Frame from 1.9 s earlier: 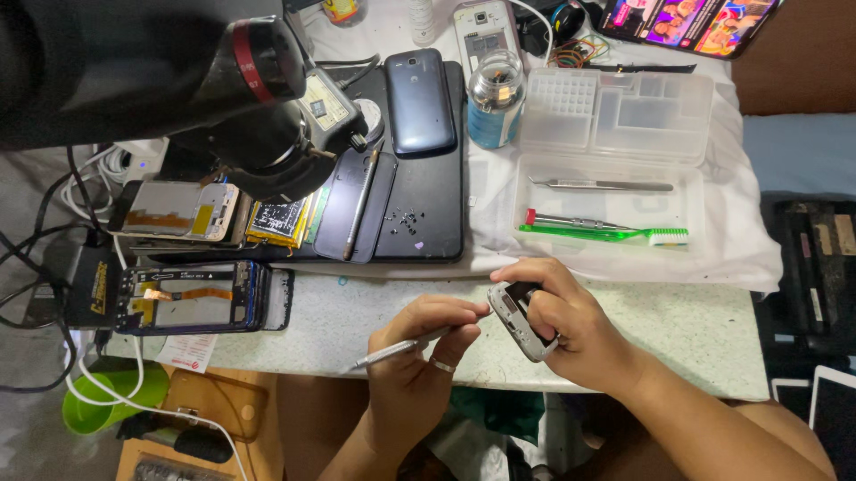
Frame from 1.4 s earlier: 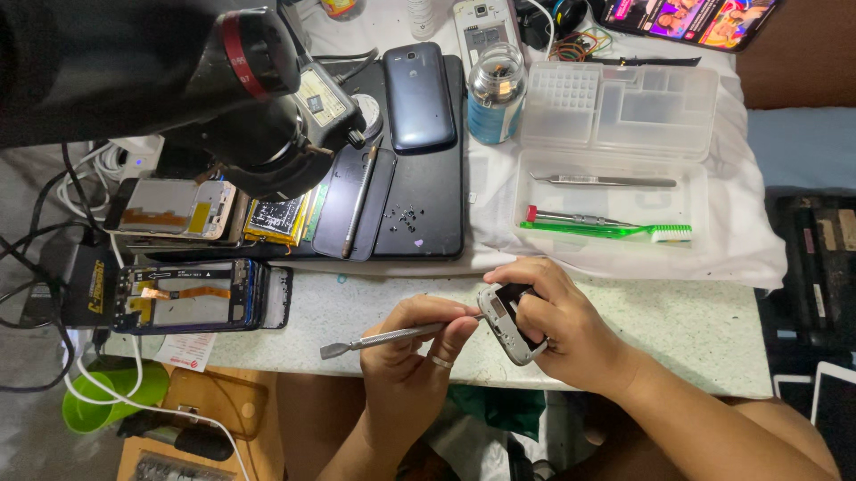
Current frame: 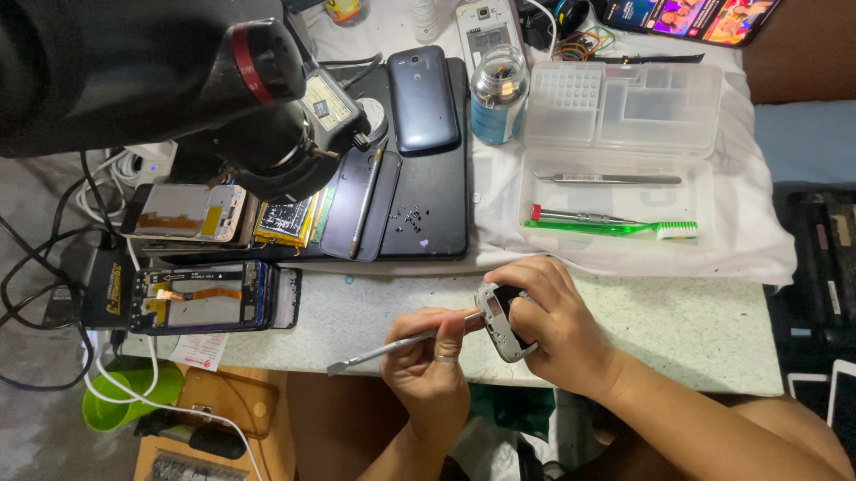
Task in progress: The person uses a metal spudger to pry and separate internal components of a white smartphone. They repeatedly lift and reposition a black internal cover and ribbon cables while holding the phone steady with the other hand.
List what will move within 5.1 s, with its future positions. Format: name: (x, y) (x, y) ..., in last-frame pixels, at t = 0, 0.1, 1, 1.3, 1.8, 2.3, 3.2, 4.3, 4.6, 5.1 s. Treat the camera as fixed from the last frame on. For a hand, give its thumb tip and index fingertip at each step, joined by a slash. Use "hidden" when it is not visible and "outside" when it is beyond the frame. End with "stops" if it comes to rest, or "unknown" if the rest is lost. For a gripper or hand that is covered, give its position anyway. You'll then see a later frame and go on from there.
white smartphone with open back: (507, 321) (508, 322) (503, 316) (508, 314) (514, 307) (521, 300) (514, 301) (501, 306) stops
metal spudger: (405, 342) (407, 340) (388, 327) (394, 330) (403, 326) (424, 319) (459, 359) (412, 349) (395, 314) (325, 336)
left hand: (458, 319)/(450, 320) (455, 321)/(449, 321) (442, 312)/(439, 311) (451, 313)/(445, 308) (457, 307)/(449, 299) (465, 293)/(462, 280) (481, 312)/(485, 303) (452, 318)/(433, 314) (396, 316)/(396, 298) (333, 341)/(284, 318)
right hand: (511, 331)/(523, 323) (513, 331)/(522, 323) (486, 369)/(510, 328) (488, 372)/(494, 273) (510, 315)/(510, 272) (507, 306)/(513, 266) (507, 310)/(526, 283) (509, 317)/(509, 294) stops

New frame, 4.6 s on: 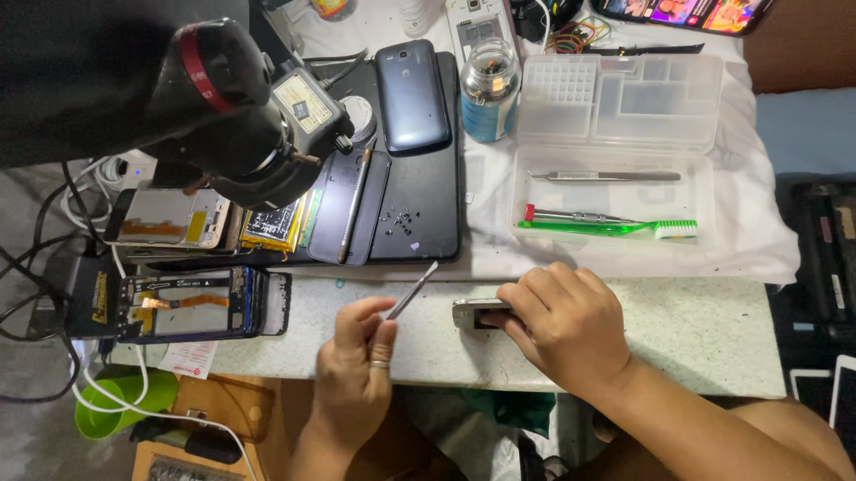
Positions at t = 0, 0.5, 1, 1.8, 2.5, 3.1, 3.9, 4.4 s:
white smartphone with open back: (498, 310) (500, 307) (505, 313) (514, 316) stops
metal spudger: (391, 317) (314, 344) (403, 305) (426, 302) (438, 303) (457, 287) (501, 301) (454, 271)
left hand: (391, 319)/(391, 301) (323, 349)/(271, 327) (416, 313)/(411, 302) (469, 310)/(442, 296) (485, 309)/(454, 299) (485, 304)/(460, 279) (509, 314)/(499, 303) (471, 297)/(460, 267)
right hand: (508, 321)/(508, 297) (504, 319)/(510, 294) (509, 326)/(511, 301) (525, 327)/(522, 307) (531, 328)/(525, 312) (532, 329)/(524, 314) (529, 323)/(526, 311) (532, 321)/(525, 309)

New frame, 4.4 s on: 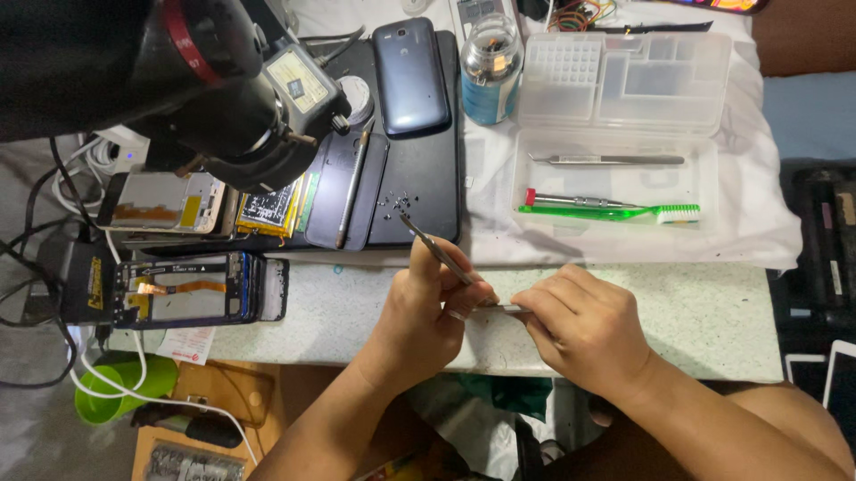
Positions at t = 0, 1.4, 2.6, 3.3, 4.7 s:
white smartphone with open back: (512, 309) (524, 296) (522, 299) (523, 300) (535, 291)
metal spudger: (448, 262) (433, 290) (451, 344) (466, 300) (499, 298)
left hand: (466, 288)/(454, 258) (478, 293)/(451, 284) (501, 320)/(475, 321) (501, 303)/(487, 298) (502, 299)/(505, 293)
right hand: (527, 311)/(520, 299) (532, 298)/(541, 285) (534, 304)/(541, 292) (537, 305)/(542, 293) (539, 293)/(549, 284)

